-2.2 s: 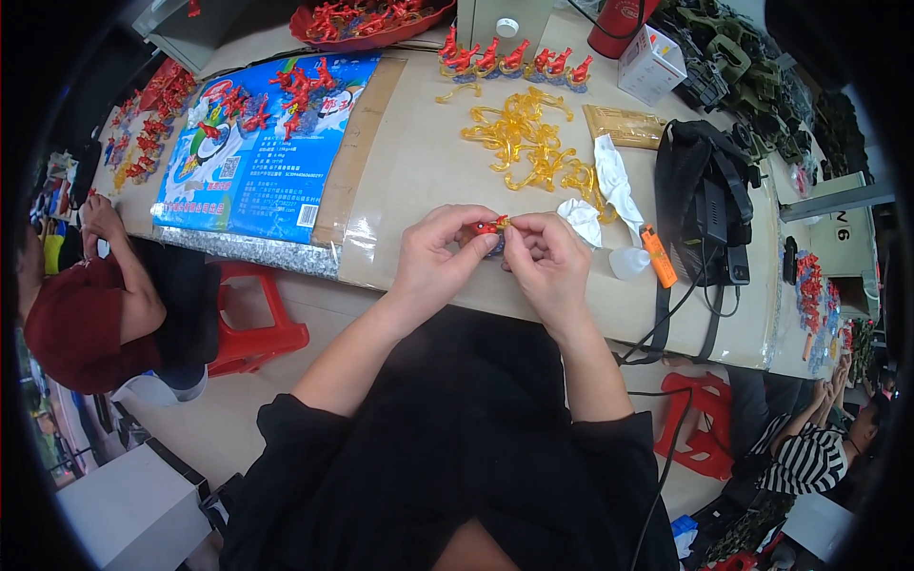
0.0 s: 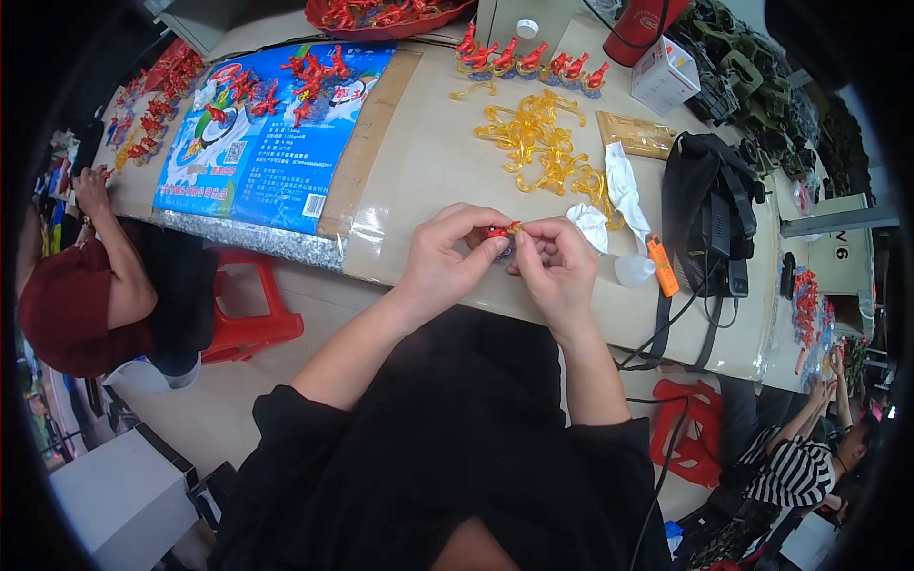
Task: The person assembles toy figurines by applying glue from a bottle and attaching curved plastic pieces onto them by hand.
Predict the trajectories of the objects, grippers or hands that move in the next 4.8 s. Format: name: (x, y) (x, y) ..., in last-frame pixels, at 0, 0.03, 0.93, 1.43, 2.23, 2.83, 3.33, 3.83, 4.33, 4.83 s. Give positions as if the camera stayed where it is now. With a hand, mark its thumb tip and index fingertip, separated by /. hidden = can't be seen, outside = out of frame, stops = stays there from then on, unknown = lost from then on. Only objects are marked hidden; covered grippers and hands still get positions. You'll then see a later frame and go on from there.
red figurine with blue base: (498, 234) (498, 233) (495, 230) (496, 234) (490, 224) (500, 207) (497, 209) (497, 209) (499, 207) (502, 230)
curved yellow plastic piece: (514, 228) (514, 227) (511, 225) (512, 228) (510, 238) (494, 214) (483, 211) (483, 211) (484, 209) (486, 240)
left hand: (499, 247)/(506, 225) (499, 246)/(504, 221) (499, 240)/(505, 219) (498, 243)/(505, 225) (496, 241)/(483, 207) (483, 230)/(507, 220) (482, 229)/(503, 222) (488, 234)/(507, 223) (490, 232)/(508, 219) (497, 253)/(509, 224)
right hand: (521, 240)/(526, 233) (521, 240)/(527, 230) (519, 239)/(525, 229) (518, 240)/(524, 234) (513, 254)/(513, 231) (502, 262)/(511, 243) (519, 234)/(514, 231) (513, 231)/(510, 232) (517, 231)/(513, 229) (506, 256)/(516, 236)

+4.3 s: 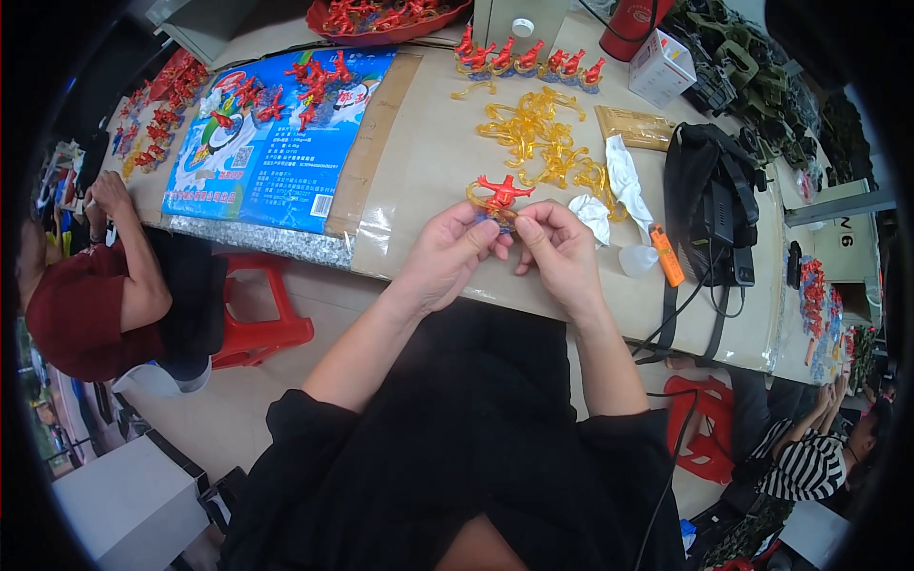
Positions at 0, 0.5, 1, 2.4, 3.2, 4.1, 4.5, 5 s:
red figurine with blue base: (501, 201) (503, 223) (503, 245) (498, 247) (488, 237) (491, 234) (500, 227) (500, 231)
curved yellow plastic piece: (487, 204) (489, 234) (486, 251) (479, 252) (485, 248) (492, 231) (496, 226) (487, 230)
left hand: (494, 226)/(511, 213) (501, 246)/(512, 218) (493, 267)/(497, 234) (488, 271)/(490, 244) (479, 246)/(491, 215) (491, 220)/(515, 200) (495, 226)/(502, 204) (501, 246)/(505, 229)
right hand: (520, 224)/(517, 223) (510, 249)/(519, 229) (509, 269)/(514, 245) (501, 273)/(509, 246) (499, 268)/(502, 233) (516, 240)/(512, 232) (533, 234)/(525, 228) (516, 244)/(517, 232)

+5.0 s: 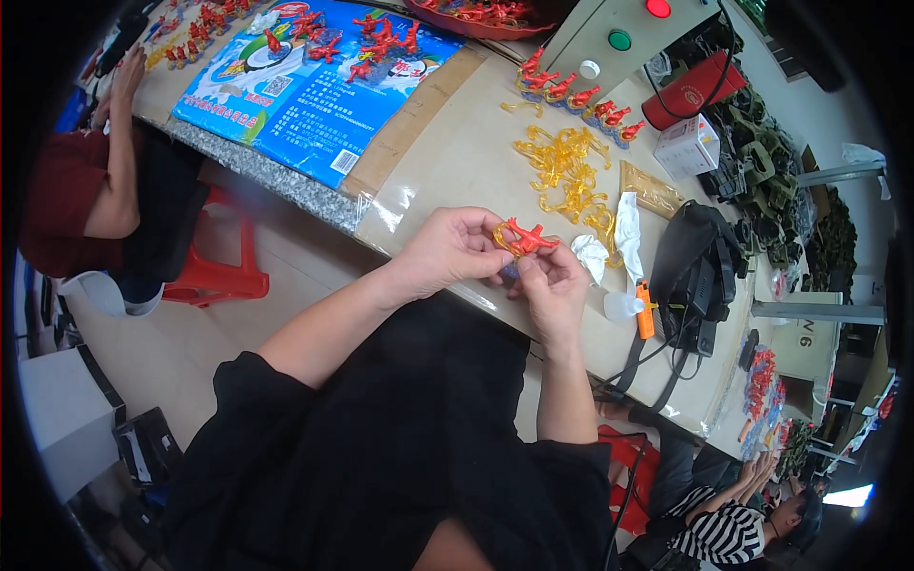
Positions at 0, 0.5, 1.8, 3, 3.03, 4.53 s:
red figurine with blue base: (524, 244) (523, 249) (651, 140) (651, 148) stops
curved yellow plastic piece: (504, 240) (499, 244) hidden (637, 148) stops
red figurine with blue base: (363, 69) (363, 69) (363, 69) (363, 69) (381, 59) (563, 221)
white glue bottle with yellow nozzle: (620, 305) (620, 305) (620, 305) (620, 305) (620, 305) (650, 309)
left hand: (508, 258)/(516, 244) (509, 263)/(516, 252) (646, 149)/(638, 141) (391, 94)/(382, 78) (393, 100)/(387, 87) (547, 251)/(550, 236)
right hand: (520, 261)/(524, 251) (512, 269)/(519, 255) (510, 297)/(514, 285) (529, 285)/(529, 279) (530, 285)/(529, 280) (634, 314)/(651, 302)

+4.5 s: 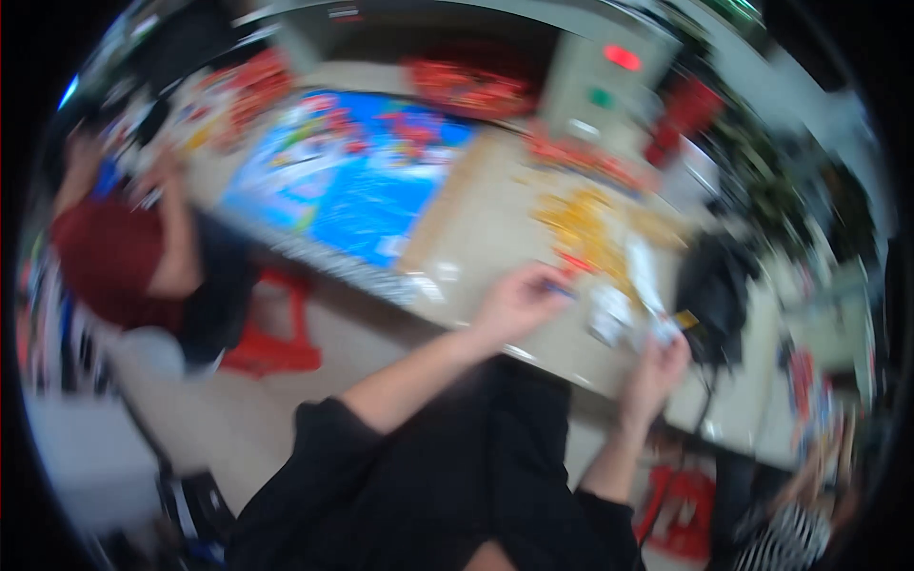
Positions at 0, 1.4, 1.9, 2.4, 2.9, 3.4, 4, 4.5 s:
red figurine with blue base: (567, 274) (495, 201) (514, 194) stops
white glue bottle with yellow nozzle: (665, 333) (640, 340) stops
handful of red figurines: hidden hidden (790, 387) (790, 387) (791, 379) (791, 373) (801, 396) (842, 347)
left hand: (562, 302)/(563, 288) (496, 228)/(490, 222) (462, 240)/(461, 204) (457, 258)/(463, 223) (454, 261)/(460, 233) (457, 265)/(468, 243) (471, 267)/(483, 246) (506, 276)/(517, 250)
right hand: (652, 341)/(667, 326) (598, 509)/(594, 506) (790, 428)/(799, 431) (778, 385)/(805, 376) (786, 380)/(804, 374) (784, 379)/(799, 366) (798, 386)/(801, 382) (844, 355)/(848, 342)

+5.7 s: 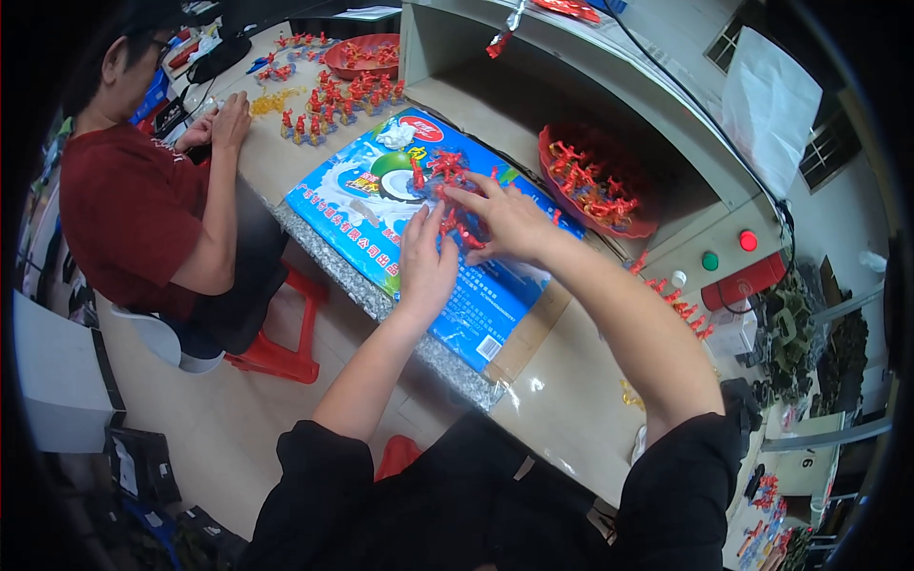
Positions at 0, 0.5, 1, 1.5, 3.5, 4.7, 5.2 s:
red figurine with blue base: (615, 325) (615, 325) (615, 325) (610, 340) (607, 406) stops
white glue bottle with yellow nozzle: (664, 472) (664, 472) (664, 472) (663, 470) (656, 441) (648, 438) (649, 437)
handful of red figurines: (457, 217) (466, 200) stops
left hand: (448, 242)/(439, 207) (436, 241)/(433, 213) (582, 318)/(608, 295) (595, 349)/(599, 335) (595, 432)/(594, 402) stops
right hand: (483, 260)/(455, 199) (739, 466)/(751, 444) (568, 540)/(567, 536) (647, 473)/(672, 470) (663, 444)/(656, 430) stops

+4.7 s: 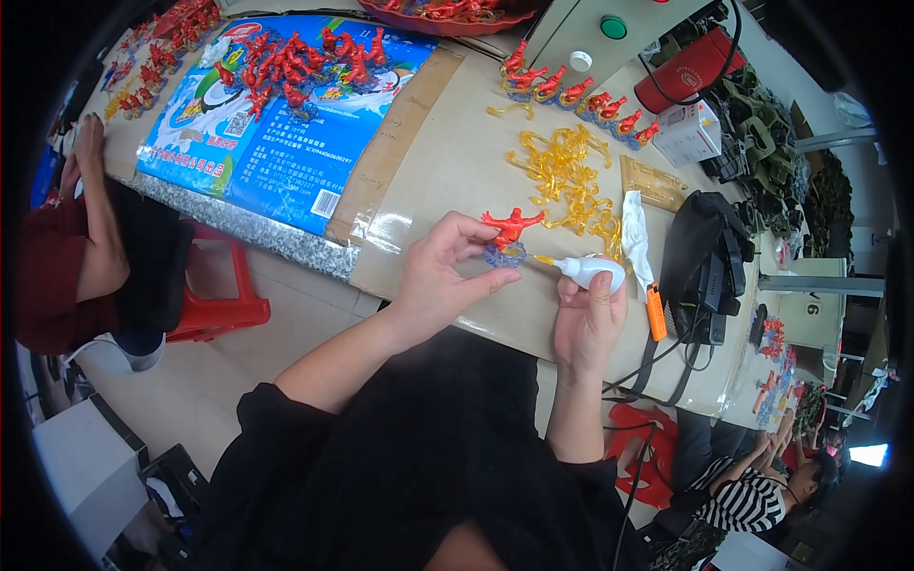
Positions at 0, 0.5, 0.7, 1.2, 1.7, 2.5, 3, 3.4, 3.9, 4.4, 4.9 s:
red figurine with blue base: (508, 236) (506, 234) (507, 233) (508, 241) (508, 241) (508, 233) (521, 237) (520, 239) (519, 238) (522, 236) (483, 195)
white glue bottle with yellow nozzle: (593, 273) (593, 272) (596, 272) (602, 272) (593, 273) (607, 273) (611, 289) (601, 289) (592, 290) (626, 302) (612, 287)
left hand: (511, 279)/(495, 238) (510, 276)/(494, 235) (511, 277)/(495, 234) (513, 281)/(506, 237) (519, 281)/(506, 239) (504, 268)/(507, 231) (501, 277)/(524, 249) (500, 277)/(522, 249) (500, 280)/(523, 250) (494, 275)/(520, 248) (481, 239)/(477, 197)
right hand: (609, 275)/(600, 258) (610, 273)/(598, 259) (614, 274)/(600, 259) (608, 277)/(608, 259) (596, 279)/(602, 259) (620, 280)/(617, 262) (619, 292)/(622, 276) (600, 294)/(616, 278) (581, 292)/(606, 279) (603, 298)/(632, 289) (601, 296)/(624, 285)

